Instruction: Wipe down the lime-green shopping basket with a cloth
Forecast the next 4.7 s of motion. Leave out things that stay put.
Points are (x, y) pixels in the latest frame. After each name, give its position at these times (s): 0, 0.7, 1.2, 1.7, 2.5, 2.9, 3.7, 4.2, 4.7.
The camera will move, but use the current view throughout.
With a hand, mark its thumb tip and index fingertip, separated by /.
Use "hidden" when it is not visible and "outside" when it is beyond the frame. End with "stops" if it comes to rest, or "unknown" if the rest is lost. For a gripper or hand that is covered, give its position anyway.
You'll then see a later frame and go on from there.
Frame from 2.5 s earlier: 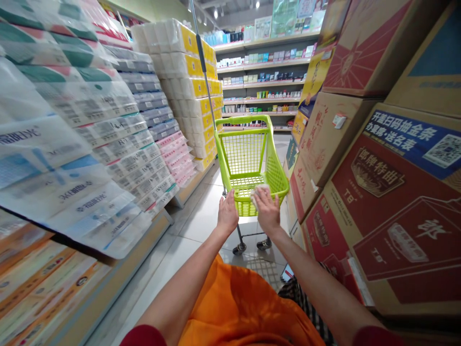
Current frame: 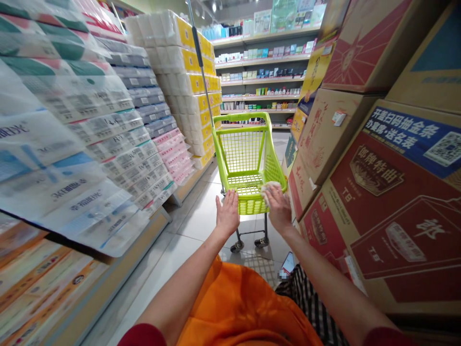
lime-green shopping cart: (247, 165) (246, 166) (241, 170) (234, 174) (231, 179) (232, 179) (233, 179) stops
small whitish cloth: (270, 190) (289, 179) (289, 188) (293, 180) (220, 173) (192, 169) (196, 190) (221, 206) (211, 177)
left hand: (235, 213)/(238, 195) (252, 204)/(256, 192) (242, 191)/(248, 176) (232, 191)/(237, 173) (181, 190)/(179, 171) (178, 196)/(176, 178) (189, 208)/(186, 189) (224, 209)/(228, 210) (208, 206)/(211, 200)
right hand: (269, 202)/(262, 193) (285, 186)/(281, 180) (289, 198)/(283, 188) (284, 189)/(279, 178) (224, 185)/(215, 175) (199, 184)/(190, 175) (206, 200)/(196, 193) (225, 211)/(219, 198) (216, 191)/(205, 185)

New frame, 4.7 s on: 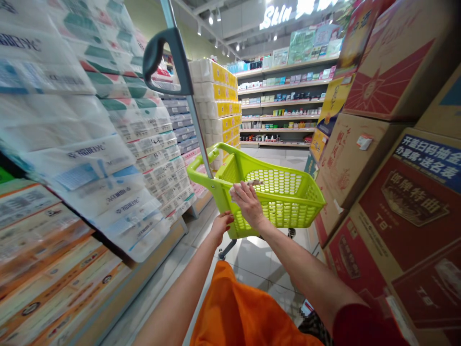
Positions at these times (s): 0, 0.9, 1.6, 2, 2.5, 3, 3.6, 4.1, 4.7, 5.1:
small whitish cloth: (237, 191) (263, 237) (265, 206) (282, 211) (299, 215) (320, 202) (310, 221) (288, 202) (272, 210) (267, 212)
left hand: (233, 219)/(235, 214) (264, 223)/(271, 231) unknown
right hand: (241, 206)/(231, 199) (264, 244)/(260, 226) (266, 214)/(257, 212) (283, 217)/(273, 213) (301, 222)/(290, 217) (320, 219)/(309, 210) (314, 224)/(303, 217) (287, 214)/(279, 209) (271, 215)/(264, 215) (267, 216)/(260, 217)

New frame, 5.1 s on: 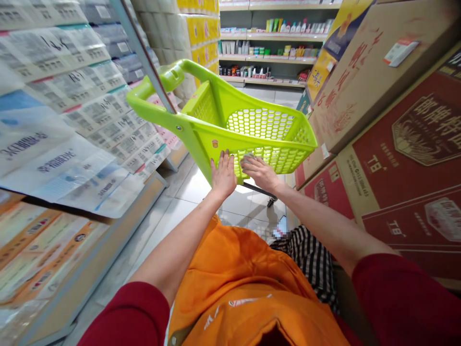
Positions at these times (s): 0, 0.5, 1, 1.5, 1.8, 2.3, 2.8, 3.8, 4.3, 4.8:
lime-green shopping cart: (236, 130) (233, 130) (233, 132) (238, 136) (238, 136) (240, 137) (239, 128) (242, 121) (241, 122) (237, 130)
small whitish cloth: (248, 161) (230, 134) (201, 124) (179, 141) (190, 154) (183, 114) (248, 134) (272, 133) (273, 134) (281, 135)
left hand: (232, 174)/(232, 155) (215, 164)/(211, 143) (197, 164)/(182, 142) (191, 155)/(190, 143) (195, 153)/(205, 149) (176, 126)/(178, 107) (234, 145)/(238, 127) (237, 144)/(245, 123) (237, 143)/(243, 124) (233, 147)/(238, 129)
right hand: (248, 165)/(240, 167) (233, 155)/(224, 156) (205, 145)/(196, 147) (184, 134)/(161, 130) (199, 173)/(186, 149) (195, 126)/(181, 110) (260, 140)/(252, 130) (280, 137)/(272, 130) (283, 136)/(276, 129) (285, 141)/(277, 132)

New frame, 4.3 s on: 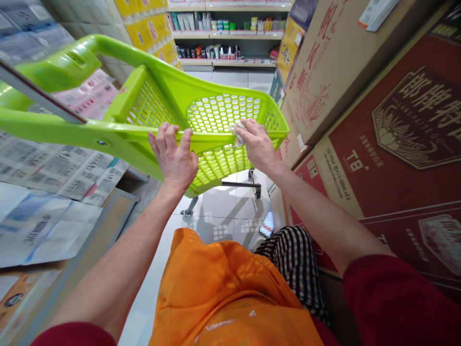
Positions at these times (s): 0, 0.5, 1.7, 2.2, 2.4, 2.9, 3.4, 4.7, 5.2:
lime-green shopping cart: (194, 125) (189, 138) (189, 142) (188, 149) (192, 153) (197, 161) (189, 152) (199, 136) (195, 135)
small whitish cloth: (240, 135) (249, 136) (236, 136) (182, 138) (179, 136) hidden outside (206, 136) (281, 134)
left hand: (193, 155)/(195, 129) (187, 163)/(189, 138) (185, 168)/(181, 135) (112, 166)/(117, 137) (66, 167)/(49, 125) (45, 176)/(26, 127) (52, 182)/(41, 132) (169, 162)/(169, 132) (173, 166)/(170, 133)
right hand: (252, 136)/(242, 128) (254, 143)/(244, 133) (247, 144)/(237, 131) (198, 149)/(180, 133) (192, 147)/(173, 130) unknown

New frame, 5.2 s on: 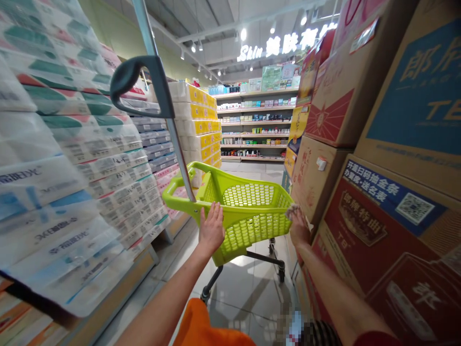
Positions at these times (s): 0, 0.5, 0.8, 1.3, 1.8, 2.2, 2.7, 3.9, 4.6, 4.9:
small whitish cloth: (292, 212) (279, 231) (259, 216) (240, 237) (227, 226) (207, 223) (195, 203) (245, 201) (248, 200) (235, 209)
left hand: (220, 226)/(222, 207) (232, 246)/(237, 229) (230, 252)/(234, 232) (225, 253)/(228, 233) (212, 253)/(213, 232) (194, 257)/(194, 236) (186, 224)/(185, 205) (232, 216)/(231, 210) (254, 204)/(250, 198) (242, 203)/(239, 200)
right hand: (296, 223)/(290, 215) (287, 234)/(279, 223) (266, 230)/(258, 219) (247, 236)/(237, 228) (235, 235)/(225, 226) (214, 230)/(203, 223) (205, 210)/(197, 200) (246, 190)/(242, 190) (256, 200)/(250, 201) (238, 221)/(233, 201)

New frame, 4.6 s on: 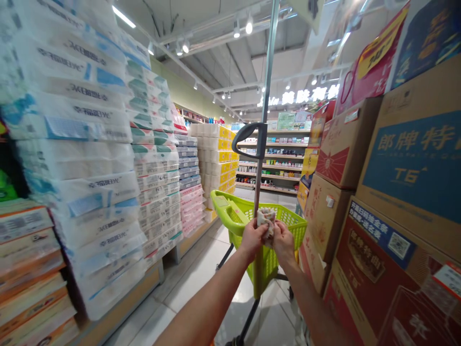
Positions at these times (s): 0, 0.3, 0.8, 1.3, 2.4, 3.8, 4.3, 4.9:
lime-green shopping cart: (261, 229) (261, 229) (255, 229) (254, 232) (249, 236) (243, 242) (251, 239) (248, 252)
small whitish cloth: (266, 221) (255, 227) (255, 181) (261, 229) (286, 225) (251, 227) (250, 225) (216, 228)
left hand: (270, 223)/(267, 219) (261, 223)/(258, 220) (236, 230)/(237, 220) (255, 238)/(252, 223) (247, 244)/(249, 224) (244, 233)/(247, 227) (246, 231)/(248, 226) (223, 234)/(226, 227)
right hand: (272, 222)/(267, 223) (256, 237)/(254, 220) (258, 195)/(247, 190) (262, 230)/(257, 224) (279, 228)/(272, 218) (270, 231)/(269, 228) (278, 233)/(273, 229) (280, 242)/(274, 241)

